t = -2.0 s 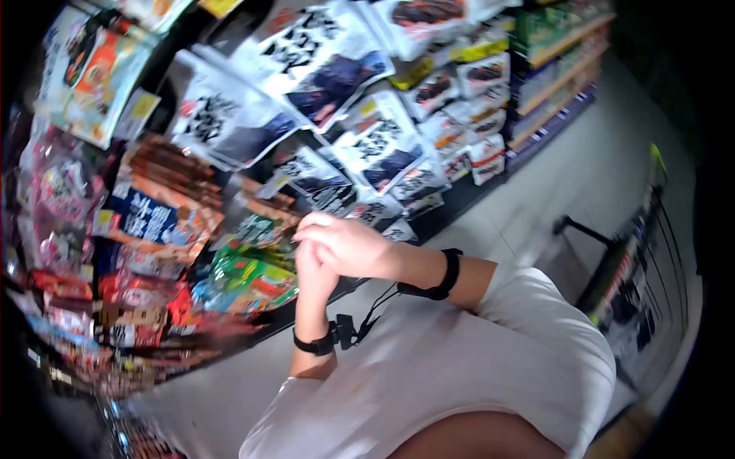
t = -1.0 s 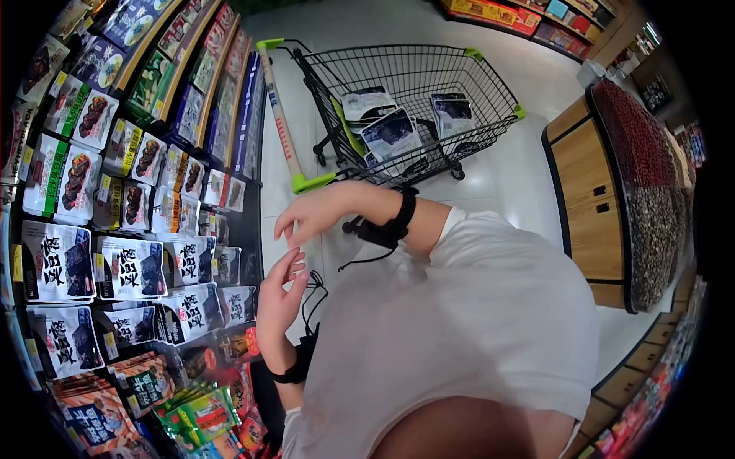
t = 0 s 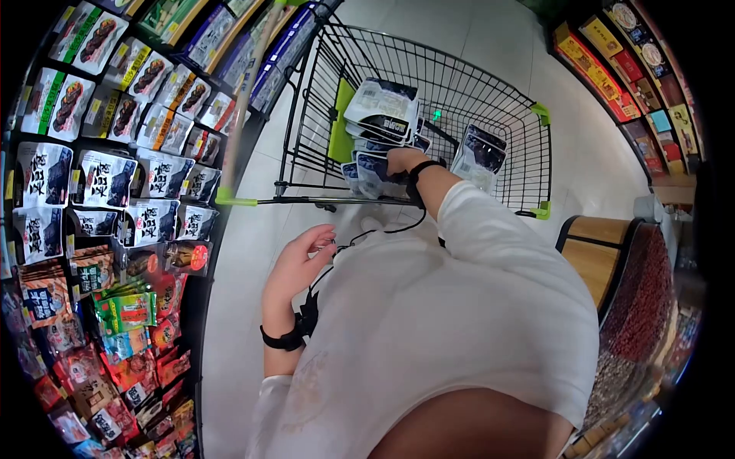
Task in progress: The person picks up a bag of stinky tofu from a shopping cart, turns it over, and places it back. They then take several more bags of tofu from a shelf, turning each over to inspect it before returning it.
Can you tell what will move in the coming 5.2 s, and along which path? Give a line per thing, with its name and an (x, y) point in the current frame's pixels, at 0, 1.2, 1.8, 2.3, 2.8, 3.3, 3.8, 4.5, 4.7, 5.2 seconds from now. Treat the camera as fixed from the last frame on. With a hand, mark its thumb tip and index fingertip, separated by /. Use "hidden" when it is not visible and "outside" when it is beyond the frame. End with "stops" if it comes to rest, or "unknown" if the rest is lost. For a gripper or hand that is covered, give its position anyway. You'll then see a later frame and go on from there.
white and black stinky tofu bag: (374, 172) (215, 214) (184, 323) (149, 320) (135, 295) (107, 246) (95, 244) stops
left hand: (330, 245)/(333, 226) (159, 233)/(190, 195) (166, 364)/(161, 350) (133, 359)/(124, 348) (121, 324)/(116, 318) (92, 264)/(90, 262) (79, 254)/(78, 254) stops
right hand: (392, 169)/(395, 163) (284, 266)/(239, 265) (195, 313)/(164, 292) (136, 309)/(140, 306) (114, 290)/(110, 286) (89, 232)/(90, 229) (75, 226)/(78, 224) stops

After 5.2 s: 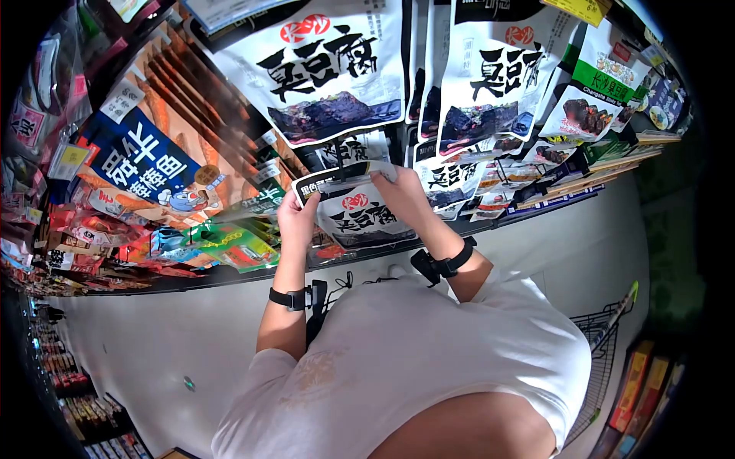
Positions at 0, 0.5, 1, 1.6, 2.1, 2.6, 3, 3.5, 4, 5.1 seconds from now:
white and black stinky tofu bag: (356, 209) (348, 162) stops
white and black stinky tofu bag: (573, 364) (573, 364) (573, 364) (573, 364) (573, 364) (575, 366) (590, 415) (577, 435) (567, 418) (348, 219)
left hand: (317, 190)/(315, 184) (319, 197)/(303, 178) (333, 247)/(329, 232) (458, 330)/(463, 320) (548, 410)/(551, 406) (548, 422)/(551, 418) (553, 421)/(564, 406) (559, 441)/(570, 422) (534, 421)/(545, 402) (335, 297)/(357, 283)
right hand: (374, 171)/(373, 170) (360, 130)/(363, 136) (366, 180)/(387, 153) (452, 328)/(451, 320) (578, 407)/(573, 404) (572, 377)/(567, 377) (602, 416)/(604, 412) (610, 435)/(609, 430) (616, 425)/(602, 438) (447, 278)/(432, 270)

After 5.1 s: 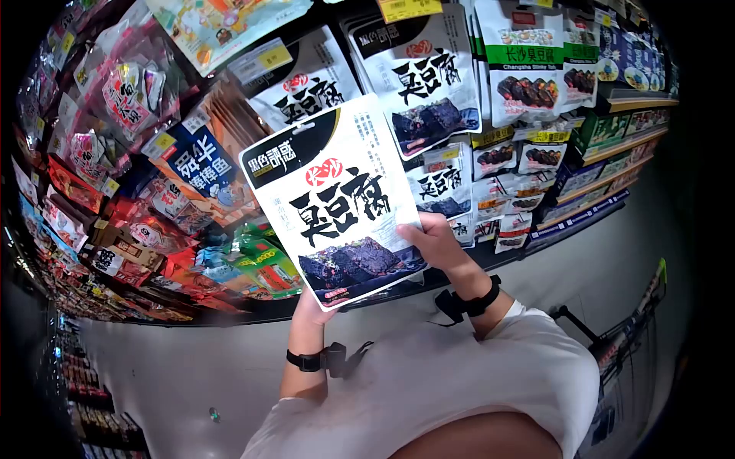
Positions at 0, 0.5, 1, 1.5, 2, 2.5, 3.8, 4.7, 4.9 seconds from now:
white and black stinky tofu bag: (336, 204) (335, 120) (315, 113) (304, 109) (308, 95) (314, 112) stops
left hand: (324, 259)/(345, 254) (278, 75)/(260, 31) (263, 73)/(259, 39) (330, 122)/(293, 89) (337, 103)/(301, 68) (350, 139)/(323, 118) (582, 440)/(601, 419) (578, 455)/(587, 439) (573, 453)/(582, 439)
right hand: (399, 227)/(391, 226) (389, 146)/(382, 144) (368, 131)/(368, 140) (350, 122)/(359, 133) (341, 132)/(358, 93) (360, 189)/(363, 145) (607, 421)/(600, 409) (602, 390)/(600, 389) (607, 394)/(602, 396)

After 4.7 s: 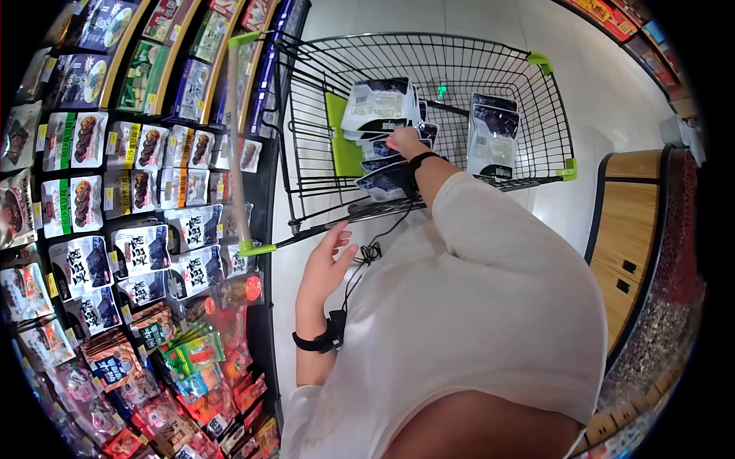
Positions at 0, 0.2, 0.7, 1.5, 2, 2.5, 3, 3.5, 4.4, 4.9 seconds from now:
white and black stinky tofu bag: (380, 107) (381, 108) (382, 122) (365, 202) (227, 302) (182, 358) (194, 342) (154, 307) (143, 306) (142, 304)
left hand: (355, 246)/(346, 222) (343, 254)/(336, 231) (314, 268)/(313, 245) (358, 246)/(303, 216) (270, 313)/(204, 324) (212, 368)/(181, 383) (187, 356)/(185, 347) (148, 329)/(144, 329) (135, 321)/(129, 323) (130, 318)/(128, 319)
right hand: (393, 126)/(390, 128) (400, 122)/(401, 128) (408, 124)/(412, 116) (293, 147)/(272, 145) (146, 315)/(145, 311) (144, 357)/(137, 353) (159, 334)/(161, 331) (138, 303)/(141, 299) (130, 297)/(133, 294) (128, 297)/(132, 294)

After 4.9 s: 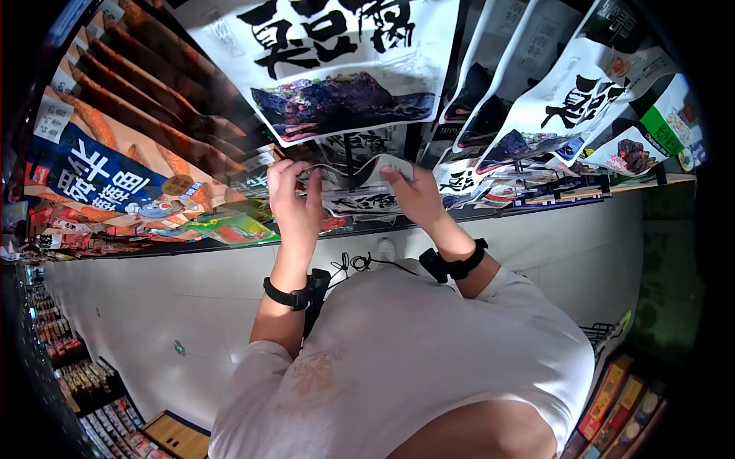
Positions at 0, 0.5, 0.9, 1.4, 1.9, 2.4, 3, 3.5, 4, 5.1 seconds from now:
white and black stinky tofu bag: (358, 187) (360, 188) (365, 185) (353, 150) stops
white and black stinky tofu bag: (548, 368) (548, 368) (548, 368) (548, 368) (548, 368) (548, 368) (548, 368) (544, 371) (554, 392) (522, 448)
left hand: (316, 169)/(307, 161) (316, 164)/(309, 158) (311, 167)/(305, 161) (312, 198)/(301, 177) (317, 294)/(312, 278) outside outside outside (532, 449)/(536, 444) (481, 450)/(485, 444)
right hand: (387, 166)/(383, 162) (385, 165)/(382, 161) (387, 148)/(385, 148) (389, 119)/(391, 125) (373, 205)/(399, 176) (464, 346)/(465, 340) (523, 417)/(524, 410) (539, 401)/(537, 399) (567, 407)/(566, 403) outside

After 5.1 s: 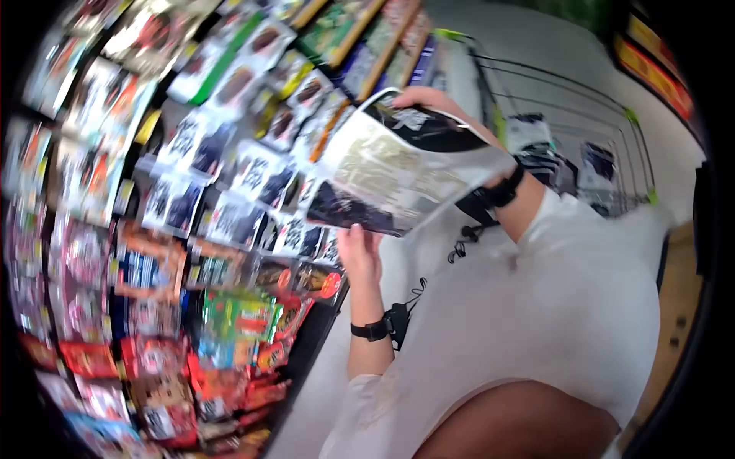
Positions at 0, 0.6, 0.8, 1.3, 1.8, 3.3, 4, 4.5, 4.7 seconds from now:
white and black stinky tofu bag: (396, 164) (261, 284) (236, 274) (197, 203) (172, 207) (166, 198) stops
left hand: (354, 219)/(354, 214) (292, 285)/(312, 273) (262, 278)/(283, 265) (131, 231)/(118, 230) (115, 206)/(112, 201) (179, 197)/(156, 194) (289, 244)/(291, 241) (389, 288)/(388, 278) (394, 279)/(391, 264)
right hand: (415, 136)/(385, 112) (274, 257)/(266, 248) (255, 254)/(255, 254) (204, 195)/(204, 197) (179, 191)/(178, 194) (187, 198)/(179, 176) (295, 248)/(296, 245) (393, 296)/(394, 291) (400, 294)/(392, 290)

